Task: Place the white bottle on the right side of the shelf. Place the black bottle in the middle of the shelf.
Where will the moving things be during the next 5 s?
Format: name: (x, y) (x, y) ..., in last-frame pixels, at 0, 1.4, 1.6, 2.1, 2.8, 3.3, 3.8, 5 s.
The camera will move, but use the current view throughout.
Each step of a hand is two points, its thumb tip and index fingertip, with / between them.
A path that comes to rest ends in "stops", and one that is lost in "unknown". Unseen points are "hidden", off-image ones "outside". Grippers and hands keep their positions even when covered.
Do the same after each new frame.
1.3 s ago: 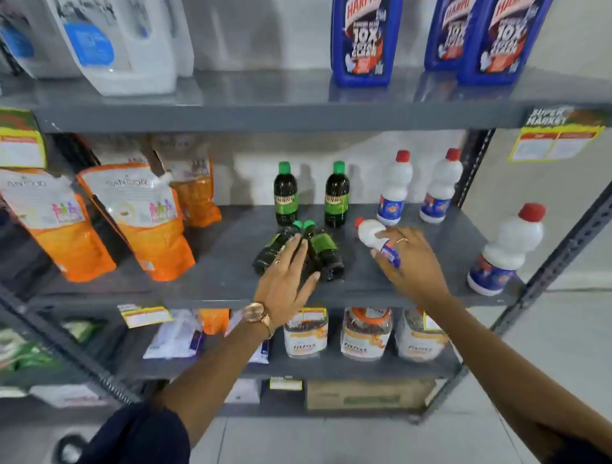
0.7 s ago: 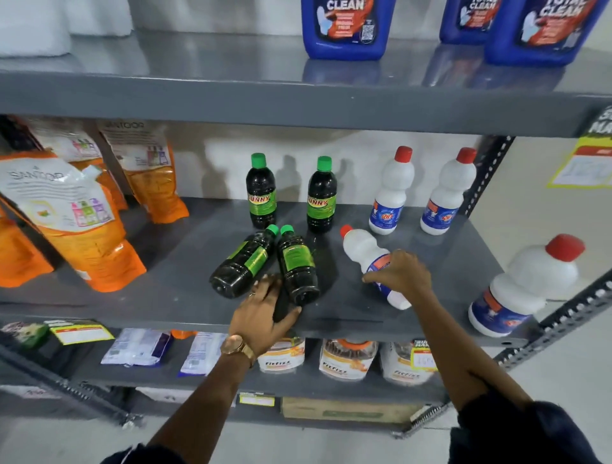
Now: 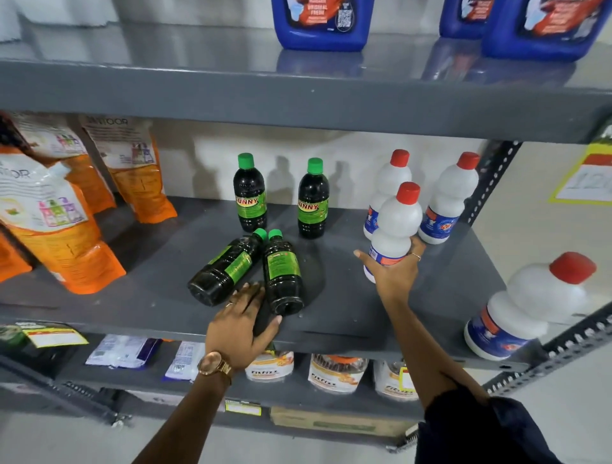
white bottle with red cap: (393, 234) (389, 232) (390, 232) (416, 296) stops
black bottle with green cap: (282, 273) (282, 273) (282, 273) (282, 273) (282, 273) (282, 273) (276, 268) (304, 240)
left hand: (279, 315)/(261, 292) (277, 317)/(261, 293) (277, 318)/(261, 293) (277, 319)/(260, 295) (277, 320)/(260, 294) (275, 325)/(264, 295) (199, 311)/(188, 267) (202, 318)/(193, 267)
right hand: (359, 252)/(403, 233) (363, 268)/(392, 253) (363, 270)/(392, 257) (377, 331)/(420, 314) (377, 337)/(418, 318) (371, 347)/(444, 341) (251, 275)/(296, 265) (272, 269)/(312, 252)

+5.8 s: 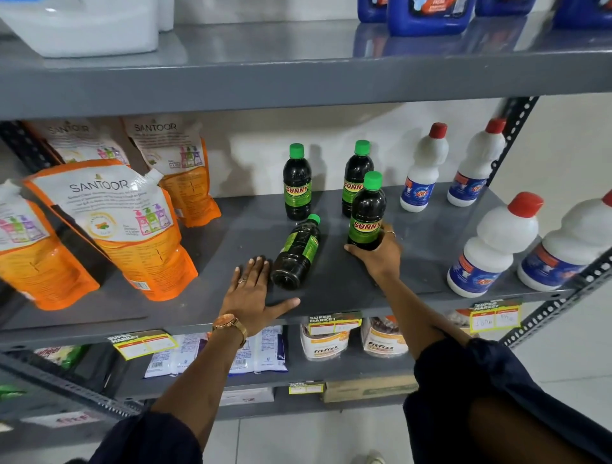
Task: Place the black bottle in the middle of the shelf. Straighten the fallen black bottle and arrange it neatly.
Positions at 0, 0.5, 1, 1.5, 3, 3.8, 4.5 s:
black bottle with green cap: (366, 213) (390, 260) stops
black bottle with green cap: (297, 253) (297, 253) (297, 253) (297, 253) (314, 223) (301, 214) (303, 217)
left hand: (296, 299)/(266, 257) (295, 302)/(266, 260) (295, 301)/(266, 260) (296, 300)/(267, 260) (251, 286)/(249, 264) (247, 286)/(249, 260) (254, 284)/(249, 259)
right hand: (346, 246)/(373, 226) (362, 290)/(394, 268) (361, 292)/(399, 268) (363, 290)/(396, 267) (288, 236)/(326, 225) (267, 234)/(311, 215) (272, 239)/(311, 229)

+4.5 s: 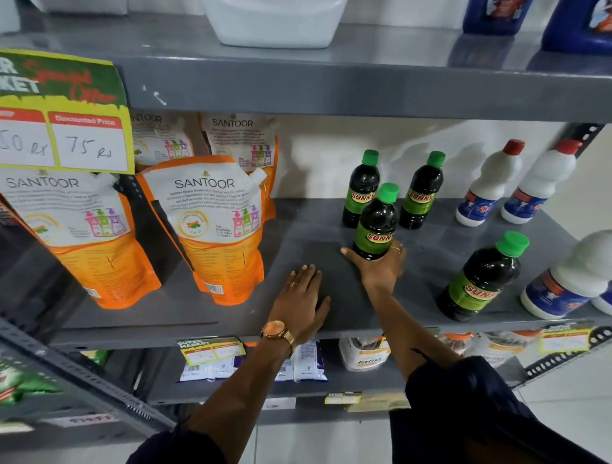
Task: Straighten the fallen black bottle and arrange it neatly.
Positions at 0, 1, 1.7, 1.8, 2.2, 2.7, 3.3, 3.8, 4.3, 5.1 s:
white bottle with red cap: (577, 277) (577, 277) (577, 277) (577, 277) (577, 277) (577, 277) (577, 277) (569, 270) stops
black bottle with green cap: (481, 277) (481, 277) (481, 277) (481, 277) (481, 278) (479, 278) (500, 281) (483, 279) stops
black bottle with green cap: (376, 226) (392, 276) (392, 281) (392, 281) (393, 281) (394, 281) stops
left hand: (327, 293)/(318, 266) (335, 314)/(320, 282) (381, 339)/(340, 289) (399, 344)/(350, 287) (404, 327)/(369, 292) (400, 324)/(360, 286) (483, 370)/(446, 318) (496, 316)/(456, 295) (497, 322)/(454, 300) (503, 323)/(457, 299)
right hand: (344, 247)/(380, 238) (363, 313)/(392, 296) (420, 351)/(443, 328) (455, 339)/(492, 327) (455, 325)/(470, 296) (457, 321)/(473, 294) (535, 316)/(577, 291) (534, 317)/(559, 295) (537, 316)/(557, 292) (541, 318)/(554, 291)

